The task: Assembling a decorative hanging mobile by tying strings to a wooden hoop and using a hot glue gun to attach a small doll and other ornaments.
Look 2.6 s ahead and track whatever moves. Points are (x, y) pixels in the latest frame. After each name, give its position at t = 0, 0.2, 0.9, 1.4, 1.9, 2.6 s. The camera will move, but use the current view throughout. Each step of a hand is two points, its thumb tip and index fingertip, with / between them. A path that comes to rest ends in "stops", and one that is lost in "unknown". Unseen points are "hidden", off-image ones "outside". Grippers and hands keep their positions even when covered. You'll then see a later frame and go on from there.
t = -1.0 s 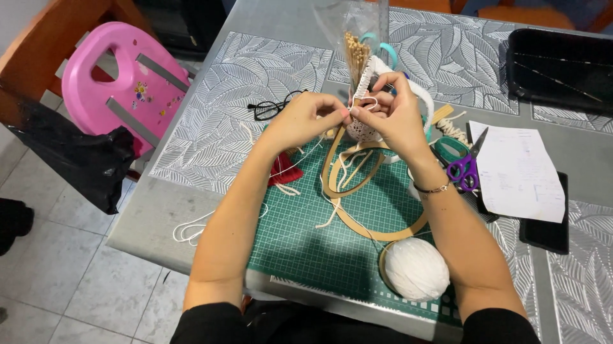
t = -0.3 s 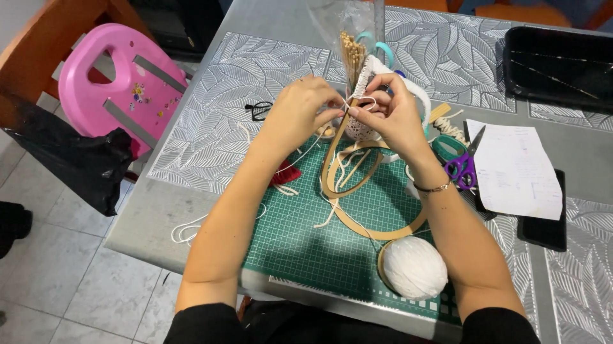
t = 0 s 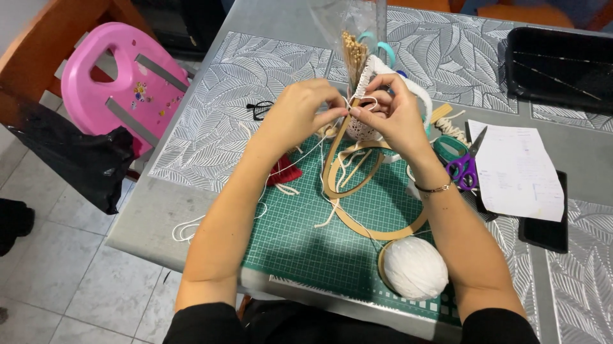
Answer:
long white yarn strand: (320, 140) (320, 141) (319, 136) (319, 138) (324, 135) (414, 100)
left hand: (344, 113)/(340, 110) (344, 118)/(337, 94) (348, 106)/(357, 96) (356, 105)/(359, 92) (353, 103)/(354, 94) (350, 99)/(351, 100)
right hand: (351, 112)/(369, 88) (356, 112)/(371, 89) (361, 105)/(358, 101) (356, 110)/(357, 101) (361, 107)/(366, 103) outside

